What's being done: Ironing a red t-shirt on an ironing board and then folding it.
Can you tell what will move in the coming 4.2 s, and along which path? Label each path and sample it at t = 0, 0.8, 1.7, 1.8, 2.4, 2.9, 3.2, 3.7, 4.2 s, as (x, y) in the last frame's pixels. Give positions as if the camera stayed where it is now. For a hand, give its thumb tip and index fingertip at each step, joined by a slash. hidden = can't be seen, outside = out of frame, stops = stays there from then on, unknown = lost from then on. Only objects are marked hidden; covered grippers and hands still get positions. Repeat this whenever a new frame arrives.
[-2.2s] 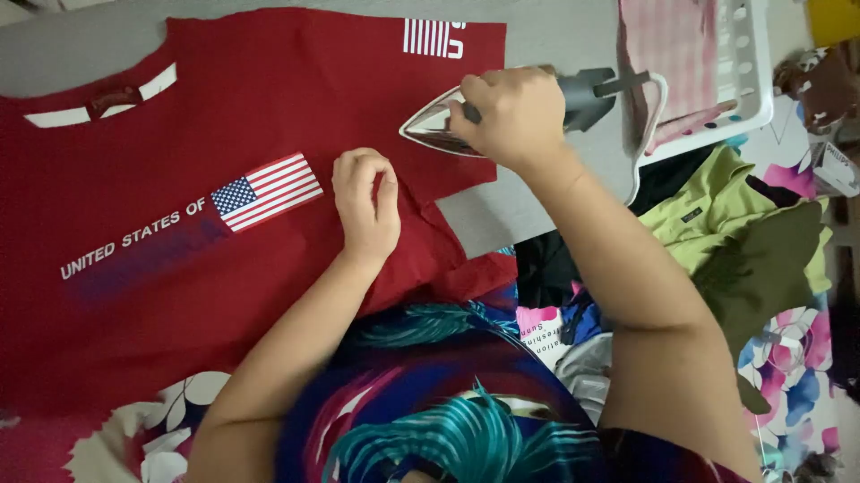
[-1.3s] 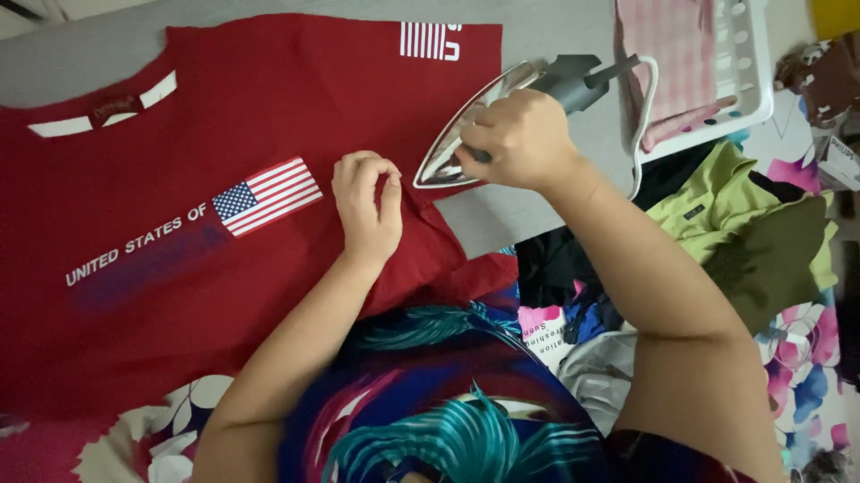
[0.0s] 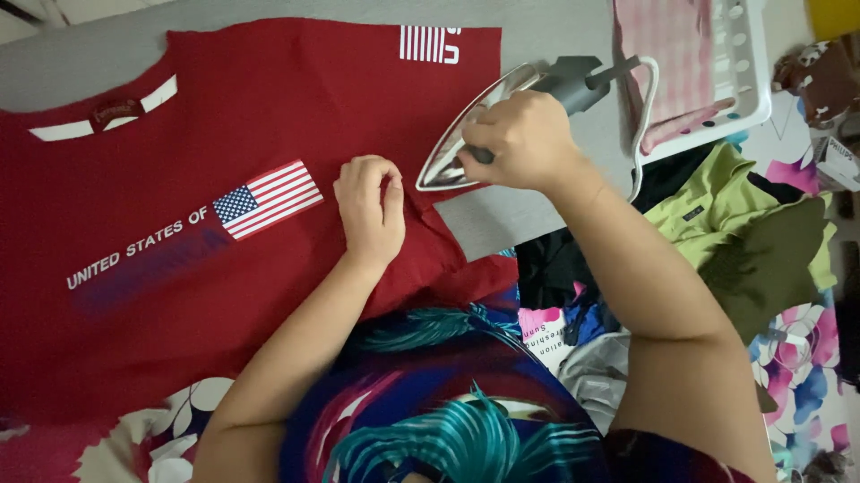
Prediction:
left hand: (394, 178)/(398, 180) (397, 179)/(396, 173) (396, 178)/(399, 170) (396, 178)/(399, 170) (399, 177)/(401, 168) (398, 195)/(400, 170) (398, 194)/(399, 170) stops
right hand: (470, 138)/(492, 150) (453, 139)/(473, 134) (467, 149)/(487, 144) (464, 147)/(488, 143) (455, 148)/(476, 145) (465, 143)/(487, 154) (453, 157)/(480, 154) (452, 153)/(478, 150) (449, 134)/(468, 133)

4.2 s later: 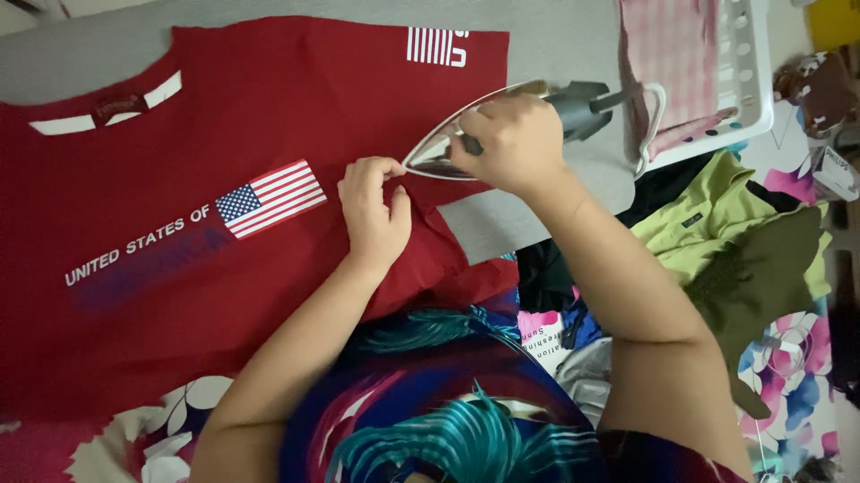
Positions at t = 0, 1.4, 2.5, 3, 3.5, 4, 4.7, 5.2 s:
red t-shirt with US flag print: (226, 227) (226, 227) (226, 227) (226, 227) (226, 227) (226, 227) (222, 248) (450, 210)
grey and chrome clothes iron: (508, 129) (416, 67) (520, 96) (673, 107) (722, 65) (703, 75) stops
left hand: (399, 191)/(403, 175) (426, 198)/(433, 193) (414, 192)/(420, 183) (427, 191)/(431, 165) (432, 187)/(437, 159) (443, 194)/(445, 157) outside (107, 261)/(54, 250)
right hand: (456, 138)/(475, 137) (379, 1)/(390, 21) (501, 24)/(519, 45) (681, 32)/(707, 50) (735, 21)/(755, 15) (562, 93)/(577, 45) (498, 120)/(504, 112) (773, 159)/(804, 109)

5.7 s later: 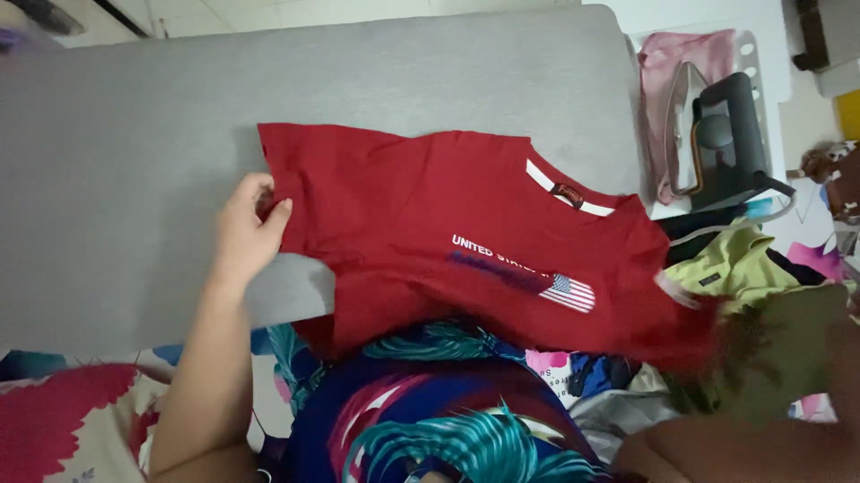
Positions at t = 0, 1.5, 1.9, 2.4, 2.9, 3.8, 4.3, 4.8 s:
red t-shirt with US flag print: (477, 255) (439, 238) (432, 231) (426, 233) (436, 237) (454, 227) stops
left hand: (289, 202)/(279, 184) (315, 187)/(310, 178) (303, 172)/(294, 168) (297, 173)/(300, 167) (359, 205)/(363, 199) (343, 200)/(343, 184) (296, 52)/(319, 40) (298, 56)/(315, 59)

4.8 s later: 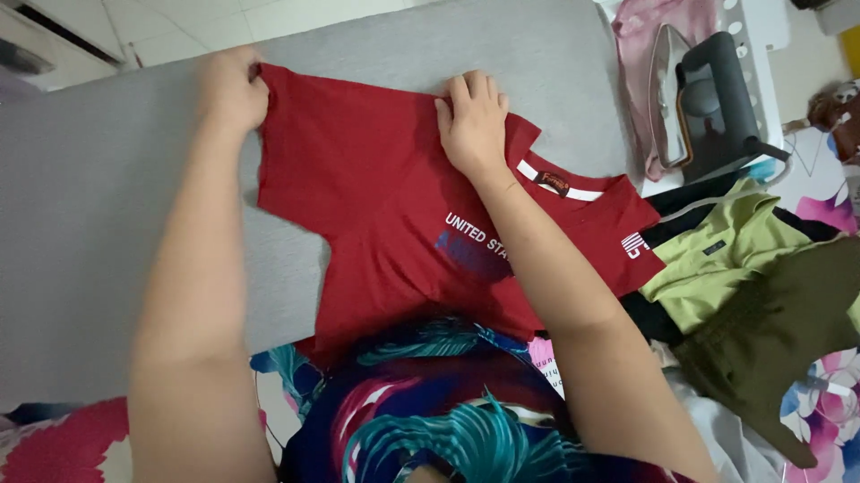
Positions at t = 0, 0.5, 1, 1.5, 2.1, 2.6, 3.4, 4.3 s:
red t-shirt with US flag print: (443, 225) (442, 224) (442, 226) (442, 228) (425, 250) (412, 237) (402, 234) (422, 229)
left hand: (255, 77)/(273, 76) (283, 164)/(252, 165) (265, 200)/(253, 203) (262, 198)/(262, 196) (322, 243)/(325, 229) (290, 227)/(292, 217) (287, 223)/(286, 219) (304, 227)/(280, 216)
right hand: (442, 103)/(449, 99) (440, 103)/(450, 101) (441, 101)/(450, 99) (442, 101)/(449, 96) (310, 198)/(275, 175) (281, 87)/(273, 58) (268, 67)/(286, 67) (357, 76)/(359, 76)

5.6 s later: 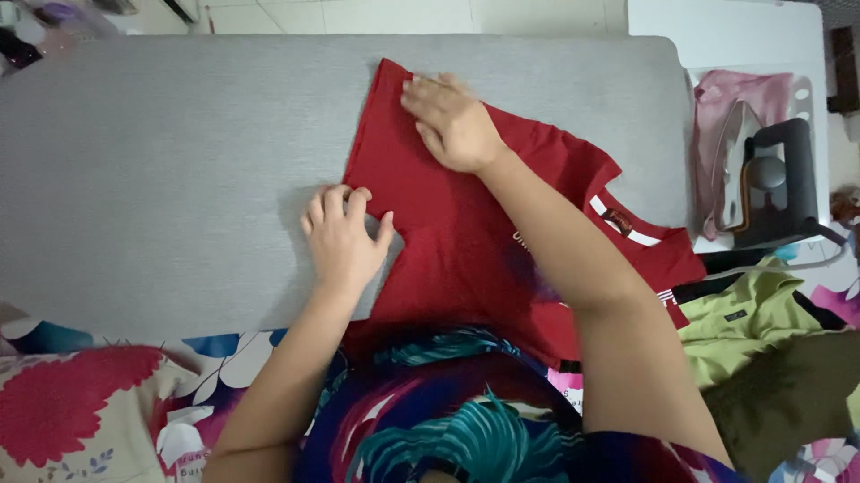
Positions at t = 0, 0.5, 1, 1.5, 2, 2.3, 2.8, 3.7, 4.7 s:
grey and chrome clothes iron: (769, 176) (769, 176) (769, 176) (769, 176) (769, 176) (769, 176) (769, 176) (769, 176) (806, 96)
left hand: (387, 214)/(366, 198) (388, 214)/(368, 200) (386, 214)/(369, 200) (386, 213)/(369, 188) (389, 212)/(365, 179) (387, 213)/(366, 177) (387, 213)/(366, 178) (368, 207)/(366, 185) (361, 196)/(358, 194)
right hand: (419, 119)/(402, 95) (414, 128)/(397, 91) (415, 118)/(404, 78) (418, 112)/(411, 68) (429, 143)/(411, 102) (438, 129)/(424, 93) (408, 144)/(389, 108) (568, 61)/(591, 6) (795, 150)/(816, 148)

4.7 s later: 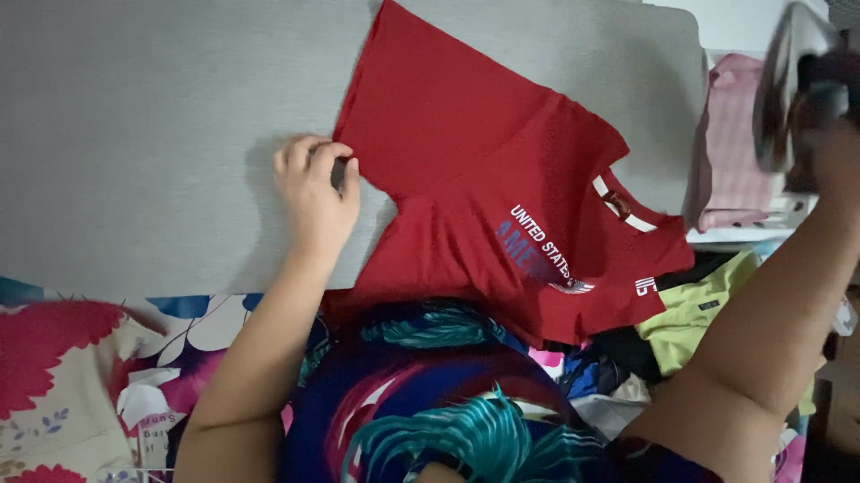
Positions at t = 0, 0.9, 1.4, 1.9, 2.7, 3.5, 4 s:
grey and chrome clothes iron: (810, 91) (488, 89) (480, 103) (466, 115) (450, 112) (419, 85) (409, 72)
left hand: (350, 157)/(347, 153) (349, 156)/(345, 151) (352, 158)/(344, 150) (349, 158)/(343, 150) (338, 152)/(331, 144) (326, 149)/(321, 143) (309, 145)/(309, 126)
right hand: (791, 146)/(811, 146) (497, 70)/(490, 79) (478, 81)/(474, 105) (455, 90)/(455, 110) (441, 81)/(437, 108) (431, 48)/(419, 80) (411, 37)/(406, 68)

